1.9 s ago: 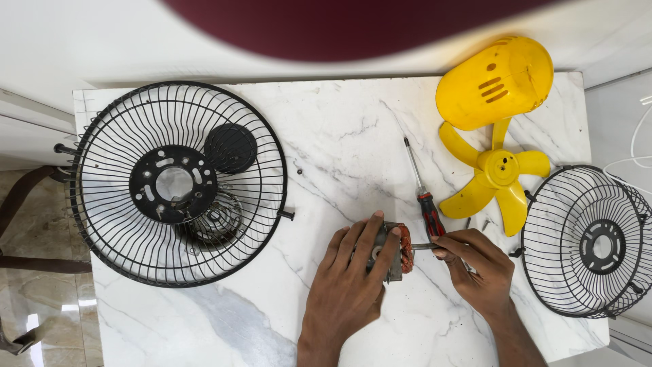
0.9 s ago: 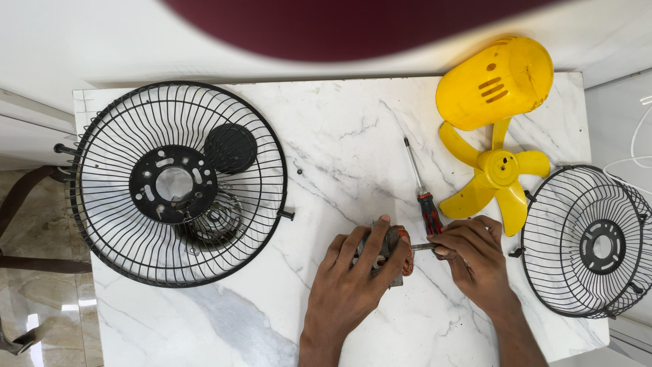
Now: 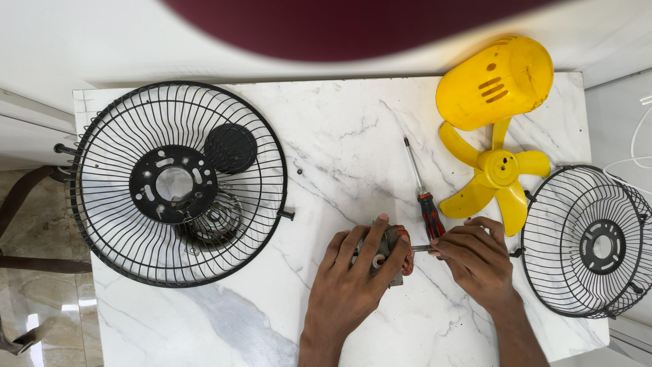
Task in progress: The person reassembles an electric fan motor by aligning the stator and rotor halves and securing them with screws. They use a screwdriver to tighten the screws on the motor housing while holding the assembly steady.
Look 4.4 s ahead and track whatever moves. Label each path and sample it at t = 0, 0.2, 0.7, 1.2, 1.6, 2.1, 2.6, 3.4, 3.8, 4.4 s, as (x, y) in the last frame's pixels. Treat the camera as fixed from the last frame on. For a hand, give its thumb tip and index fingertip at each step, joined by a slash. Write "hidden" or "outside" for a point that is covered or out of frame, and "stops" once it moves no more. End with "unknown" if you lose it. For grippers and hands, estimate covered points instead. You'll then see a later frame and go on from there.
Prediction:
left hand: (392, 267)/(404, 242) (390, 267)/(404, 241) (392, 267)/(404, 242) (392, 266)/(406, 240) (366, 286)/(378, 225) (384, 288)/(393, 232) (384, 288)/(392, 233) (406, 285)/(395, 228) (401, 286)/(384, 228) (398, 294)/(384, 217)
right hand: (433, 250)/(436, 246) (436, 246)/(436, 242) (435, 247)/(433, 241) (428, 253)/(435, 240) (412, 268)/(415, 243) (425, 255)/(420, 232) (439, 246)/(427, 234) (429, 255)/(426, 250) (418, 279)/(429, 247) (419, 269)/(419, 240)

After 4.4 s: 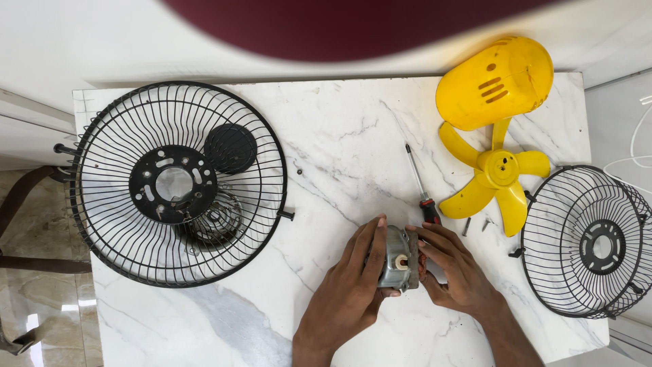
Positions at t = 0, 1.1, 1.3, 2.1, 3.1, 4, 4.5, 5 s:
grey fan motor with copper windings and shaft: (398, 256) (403, 250) (404, 250) (398, 237) hidden (378, 272) (379, 270) (393, 251)
large black wire fan grille: (175, 183) (175, 183) (175, 183) (175, 183) (175, 183) (183, 193) (198, 205) (285, 158)
left hand: (397, 295)/(383, 218) (424, 300)/(410, 231) (412, 281)/(405, 227) (412, 266)/(406, 256) (379, 270)/(364, 258) (377, 280)/(361, 254) (375, 277)/(361, 250) (386, 277)/(371, 244)
right hand: (419, 270)/(418, 241) (419, 268)/(436, 242) (416, 265)/(437, 244) (413, 278)/(447, 221) (345, 240)/(325, 214) (288, 255)/(290, 204) (301, 247)/(305, 210) (385, 210)/(395, 174)

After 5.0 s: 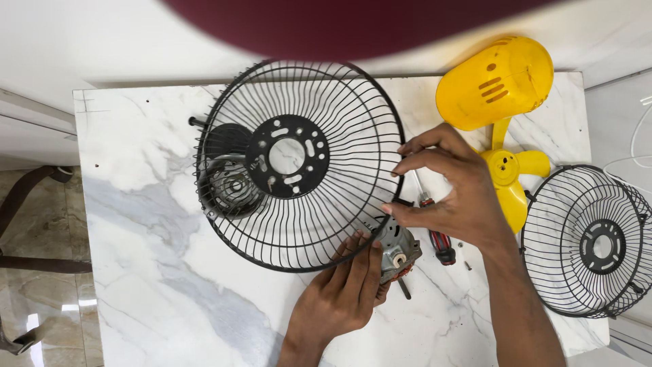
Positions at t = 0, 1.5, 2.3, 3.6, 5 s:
grey fan motor with copper windings and shaft: (395, 250) (391, 244) (391, 247) (387, 264) (387, 245)
large black wire fan grille: (289, 157) (178, 254) (344, 180) (198, 171) (196, 170)
grey metal motor end cover: (231, 188) (231, 188) (231, 188) (231, 188) (433, 196)
right hand: (388, 208)/(398, 173) (285, 293)/(297, 256) (465, 215)/(495, 164) (299, 201)/(302, 166) (456, 196)/(466, 200)

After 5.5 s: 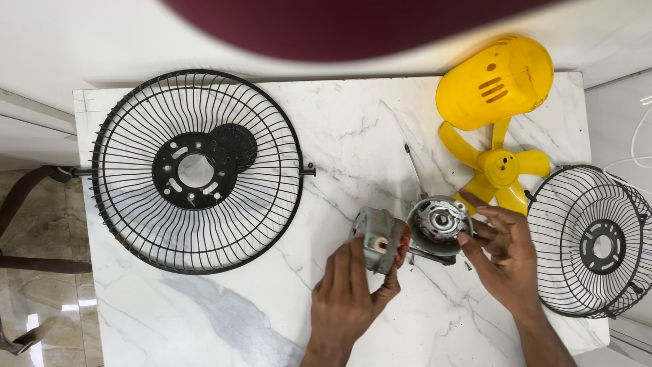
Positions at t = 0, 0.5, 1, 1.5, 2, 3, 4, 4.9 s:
grey metal motor end cover: (439, 225) (430, 238) (429, 241) (458, 240) (483, 255) (416, 243) (401, 248) (411, 246)
left hand: (389, 263)/(354, 239) (383, 261)/(349, 239) (382, 263)/(348, 240) (378, 263)/(344, 242) (382, 267)/(340, 246) (385, 268)/(343, 245) (366, 271)/(351, 240) (378, 276)/(356, 239)
right hand: (462, 237)/(479, 210) (453, 258)/(445, 219) (443, 268)/(431, 223) (453, 270)/(476, 236) (479, 292)/(498, 231) (405, 281)/(428, 218) (385, 278)/(409, 230) (398, 280)/(416, 220)

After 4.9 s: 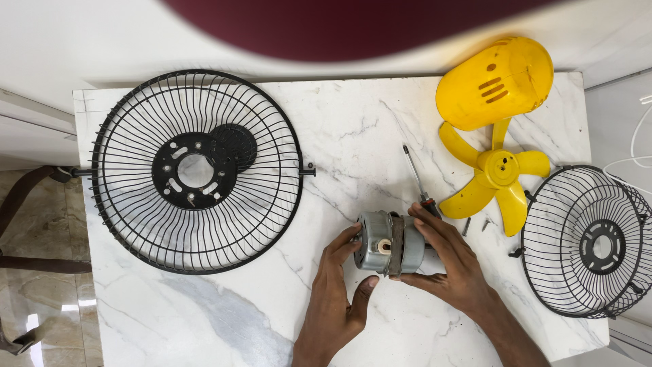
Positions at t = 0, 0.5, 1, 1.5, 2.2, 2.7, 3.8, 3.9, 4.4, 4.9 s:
grey fan motor with copper windings and shaft: (381, 243) (385, 254) (388, 265) (394, 267) (385, 253) (388, 263) (393, 267) stops
grey metal motor end cover: (412, 246) (413, 257) (419, 268) (427, 268) (413, 255) (410, 252) (406, 247) (407, 247) (410, 252) (410, 256)
left hand: (378, 276)/(356, 238) (384, 292)/(366, 231) (394, 300)/(370, 237) (397, 305)/(392, 250) (397, 292)/(373, 233) (396, 298)/(378, 236) (406, 296)/(391, 245) (408, 278)/(390, 243) (400, 294)/(396, 243) (395, 302)/(397, 248)
right hand: (399, 279)/(417, 220) (404, 276)/(423, 237) (402, 297)/(418, 244) (407, 292)/(424, 245) (398, 277)/(417, 238) (423, 263)/(415, 245) (401, 294)/(415, 231) (399, 295)/(416, 231) (439, 231)/(435, 205) (449, 230)/(446, 216)

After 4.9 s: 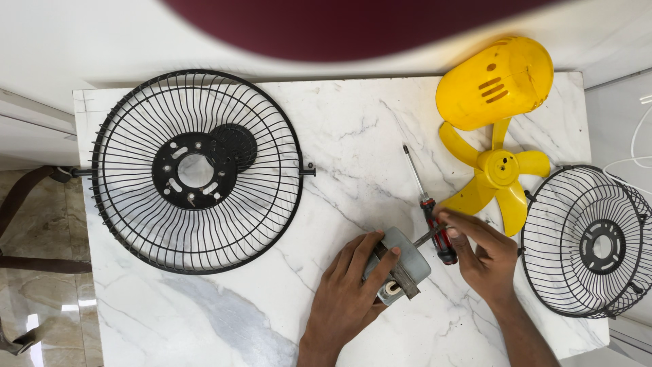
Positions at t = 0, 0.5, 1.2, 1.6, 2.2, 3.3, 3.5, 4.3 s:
grey fan motor with copper windings and shaft: (390, 270) (381, 267) (377, 266) stops
grey metal motor end cover: (410, 257) (400, 252) (395, 251) stops
left hand: (395, 302)/(397, 249) (389, 297)/(387, 245) (386, 294)/(381, 241) (380, 299)/(377, 244) stops
right hand: (449, 231)/(446, 217) (418, 283)/(426, 263) (417, 276)/(413, 271) (419, 274)/(410, 264) (440, 273)/(431, 269) (426, 272)/(431, 267) (419, 266)/(430, 271) (414, 282)/(419, 282)

